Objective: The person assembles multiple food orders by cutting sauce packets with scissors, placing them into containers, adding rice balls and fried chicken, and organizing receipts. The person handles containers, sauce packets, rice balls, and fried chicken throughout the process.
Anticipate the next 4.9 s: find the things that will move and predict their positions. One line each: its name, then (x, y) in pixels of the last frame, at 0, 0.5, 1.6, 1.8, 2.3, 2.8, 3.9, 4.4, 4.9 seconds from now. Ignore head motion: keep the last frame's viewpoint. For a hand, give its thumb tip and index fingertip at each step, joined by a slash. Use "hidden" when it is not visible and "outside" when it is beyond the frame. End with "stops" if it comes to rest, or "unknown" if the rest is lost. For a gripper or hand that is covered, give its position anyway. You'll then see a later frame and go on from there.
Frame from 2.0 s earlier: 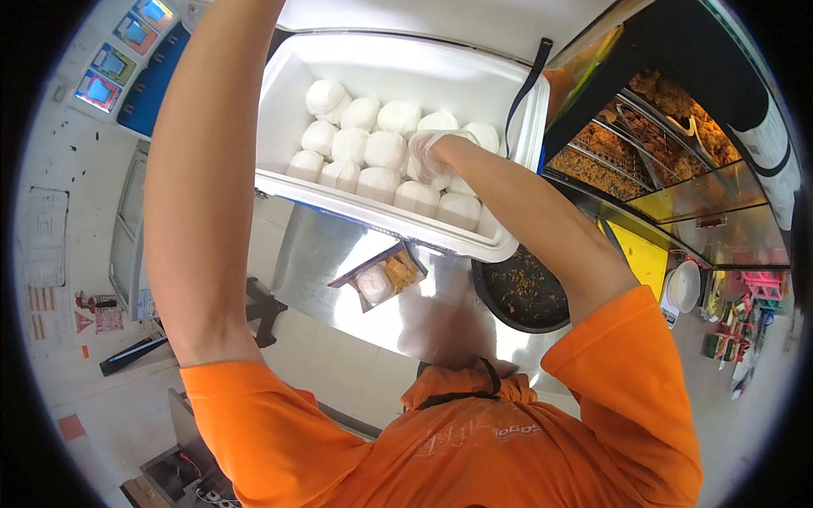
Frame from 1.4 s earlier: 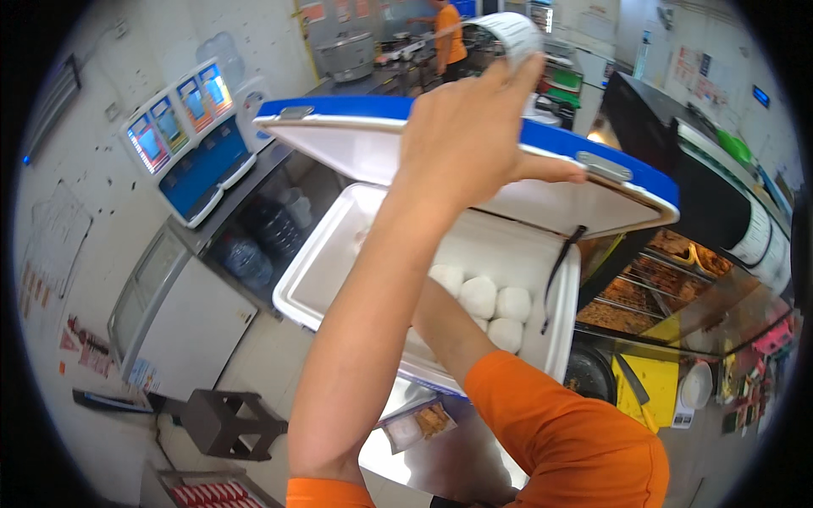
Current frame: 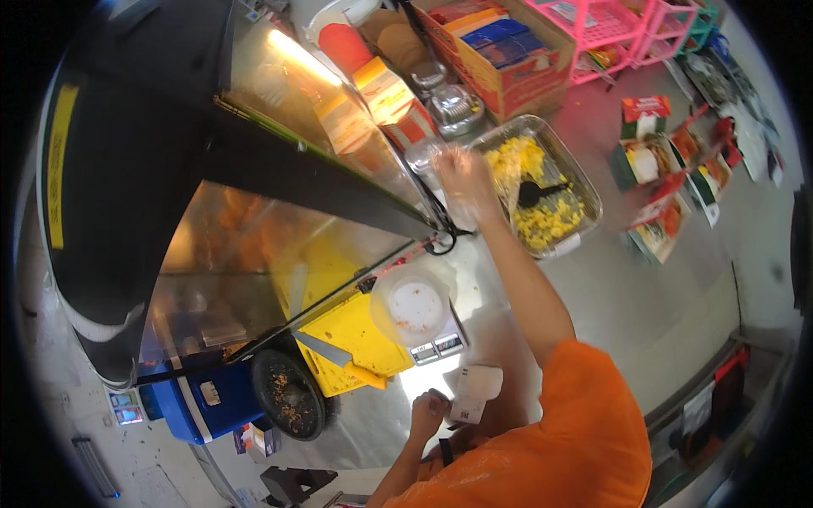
red and green takeaway box: hidden hidden hidden hidden hidden hidden hidden (566, 326) (489, 483)
left hand: (445, 404)/(438, 402) (444, 400)/(441, 398) (520, 316)/(517, 314) (521, 318)/(518, 315) (520, 311)/(515, 309) (521, 312)/(516, 309) (519, 311)/(514, 309) (521, 332)/(511, 306) (473, 468)/(470, 439)
right hand: (442, 166)/(447, 169) (525, 181)/(522, 184) (439, 11)/(437, 11) (420, 19)/(421, 22) (453, 28)/(454, 25) (470, 15)/(467, 10) (461, 17)/(461, 16) (618, 301)/(615, 277) (485, 475)/(464, 444)

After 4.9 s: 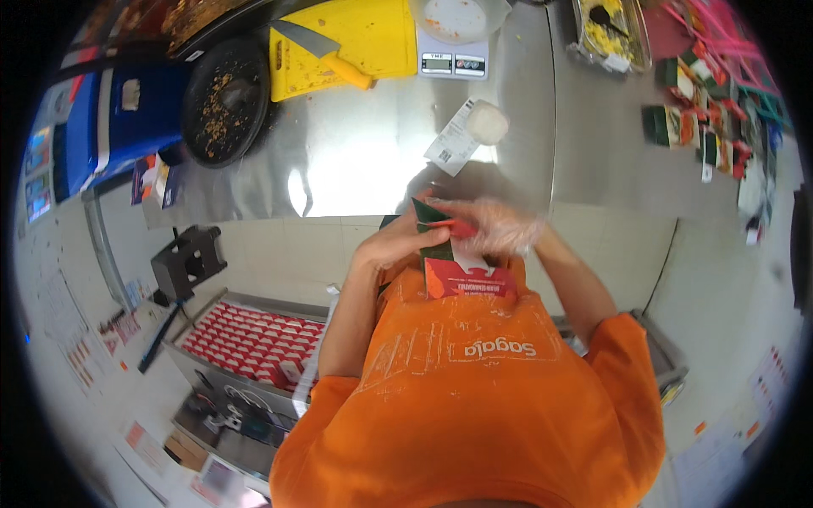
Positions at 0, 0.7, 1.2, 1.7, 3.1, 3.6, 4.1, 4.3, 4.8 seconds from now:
wrapped rice ball: (486, 123) (486, 123) (484, 126) (446, 121) hidden hidden hidden hidden hidden
paper order receipt: (455, 141) (455, 141) (455, 141) hidden (226, 150) (215, 234) (215, 222) (213, 202) (210, 211)
red and green takeaway box: (457, 251) (342, 171) (416, 126) (416, 107) (360, 111) stops
fried chicken piece: hidden hidden hidden hidden hidden outside (202, 45) (224, 93) (224, 93)
dark stone pestle: (234, 93) (234, 93) (234, 93) (234, 93) (234, 93) (234, 93) (234, 93) (222, 87) (194, 74)
left hand: (445, 219)/(435, 195) (336, 155)/(348, 121) (356, 148)/(341, 143) (428, 163)/(415, 121) (213, 140)/(208, 117) (208, 237)/(211, 231) (215, 225)/(210, 220) (209, 200)/(208, 188) (208, 211)/(200, 196)
right hand: (459, 234)/(440, 185) (388, 182)/(394, 180) (462, 125)/(482, 107) (436, 121)/(448, 101) (203, 132)/(199, 119) outside (186, 57)/(184, 41) (235, 111)/(219, 79) (208, 64)/(206, 58)

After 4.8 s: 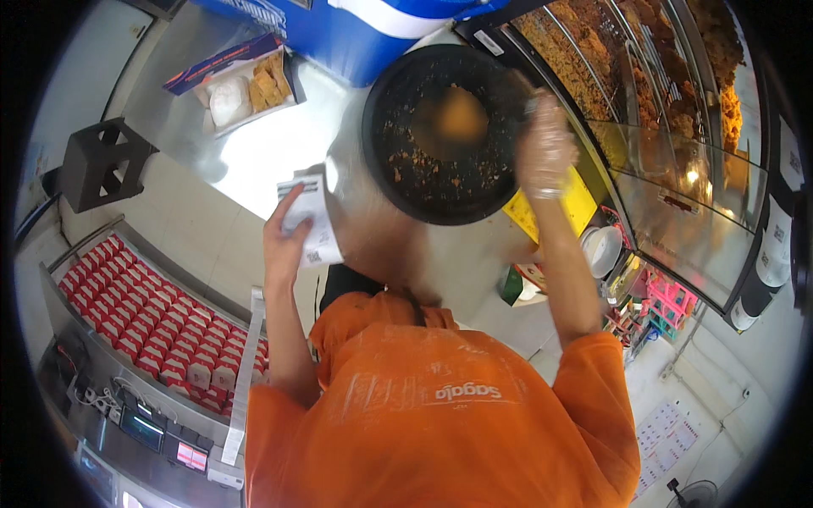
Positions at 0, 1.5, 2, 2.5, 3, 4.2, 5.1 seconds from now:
wrapped rice ball: hidden hidden (512, 259) (539, 298) (589, 315) (587, 322) (587, 322)
paper order receipt: (311, 221) (433, 281) (483, 286) (523, 299) (562, 320) (563, 331) (563, 331)
red and green takeaway box: (523, 282) (523, 282) (532, 257) (555, 303) (594, 319) (586, 325) (586, 325)
fried chicken piece: (459, 117) (526, 266) (537, 267) (549, 306) (582, 323) stops
dark stone pestle: (518, 108) (482, 173) stops
left hand: (311, 222)/(305, 185) (423, 265)/(436, 255) (491, 269)/(495, 245) (519, 304)/(527, 284) (553, 319)/(573, 297) (544, 352)/(540, 358) (639, 347)/(641, 347)
right hand: (528, 118)/(531, 105) (554, 276)/(551, 238) (541, 259)/(545, 255) (529, 321)/(533, 318) (575, 322)/(572, 321) (624, 336)/(626, 335) (627, 325)/(627, 324)

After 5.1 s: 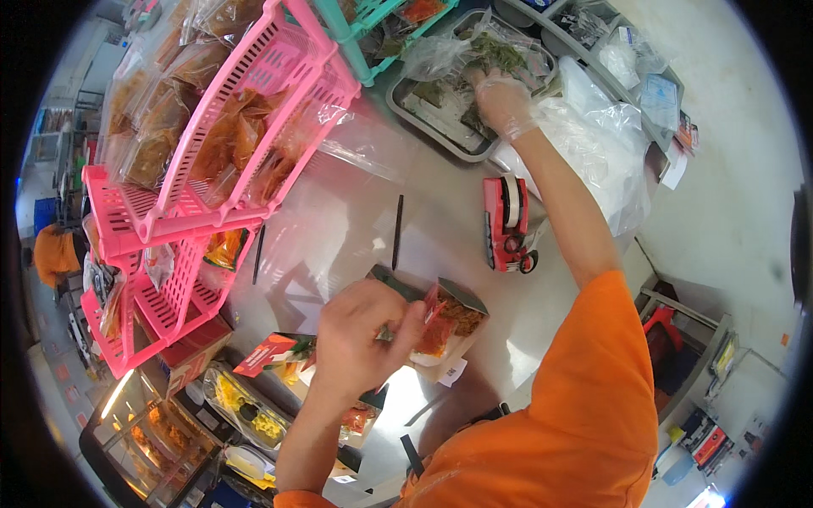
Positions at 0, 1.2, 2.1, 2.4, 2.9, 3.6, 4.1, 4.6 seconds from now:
red and green takeaway box: (327, 461) (327, 461) (305, 475) (311, 475) stops
green sauce packet: (480, 74) (380, 460) hidden hidden hidden hidden hidden hidden
sliding glass warmer door: hidden hidden hidden (195, 488) (185, 469) (190, 492) (190, 476) (190, 476)
left hand: (414, 303)/(391, 325) (368, 459)/(376, 448) outside/(363, 504) (336, 507)/(336, 505) (193, 476)/(190, 480) (199, 504)/(193, 499) outside outside
right hand: (484, 88)/(485, 87) (438, 214)/(430, 191) (329, 492)/(315, 484) (289, 502)/(288, 494) outside outside outside outside

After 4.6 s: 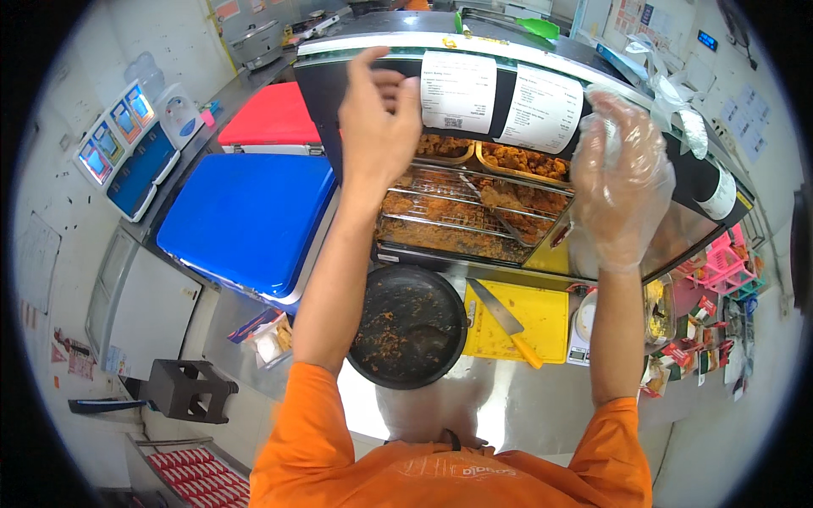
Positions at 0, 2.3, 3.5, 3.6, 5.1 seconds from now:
blue cooler lid: (248, 221) hidden (281, 232) stops
paper order receipt: (607, 137) hidden (545, 427) (546, 431) (485, 422)
wrapped rice ball: hidden (320, 315) (501, 391) stops
wrapped rice ball: hidden (346, 322) (546, 386) stops
right hand: (596, 127)/(595, 98) (341, 345)/(359, 287) (554, 427)/(547, 431) (563, 423)/(556, 425) (670, 223)/(669, 221)

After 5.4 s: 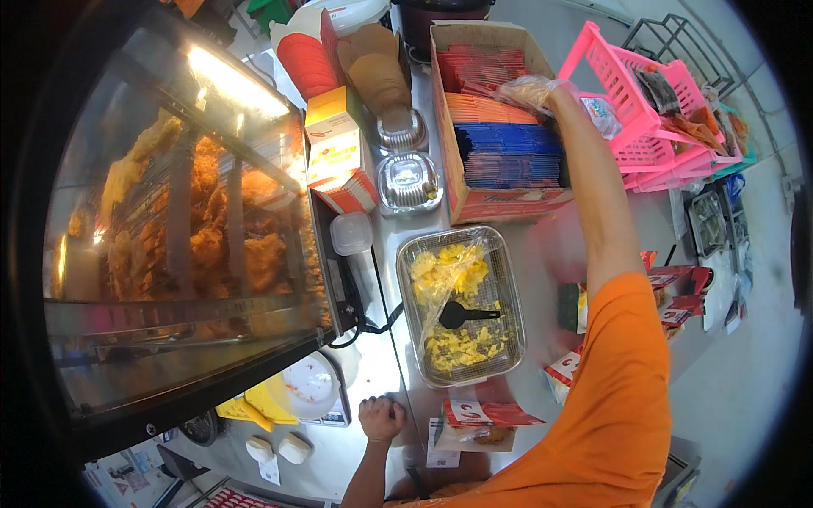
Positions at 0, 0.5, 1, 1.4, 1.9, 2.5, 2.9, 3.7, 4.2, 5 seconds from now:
paper order receipt: (269, 469) (269, 469) (269, 469) (269, 469) (269, 469) (269, 469) (257, 436) (271, 488) (279, 473) (251, 494)
wrapped rice ball: (259, 448) (259, 448) (259, 448) (259, 448) (259, 448) (259, 448) (271, 430) hidden hidden hidden
red and green takeaway box: hidden (486, 82) (521, 56) outside outside outside (214, 458) (213, 468) (215, 460) (232, 471)
red and green takeaway box: hidden (487, 72) (528, 37) (387, 417) (386, 421) (386, 421) (386, 421) (386, 421) (386, 421) (359, 445)
left hand: (396, 403)/(391, 409) (396, 403)/(393, 402) (399, 397)/(395, 401) (347, 446)/(376, 421) (298, 485)/(298, 484) (280, 504)/(275, 493) (234, 449)/(230, 444) (249, 437)/(247, 430) (296, 472)/(287, 455) (351, 496)/(316, 459)
right hand: (494, 96)/(496, 97) (507, 104)/(499, 99) (565, 75)/(571, 57) (434, 459)/(437, 454) (326, 504)/(326, 492) outside (258, 436)/(262, 422) (250, 458)/(236, 448) (272, 447)/(270, 442) (366, 469)/(375, 459)

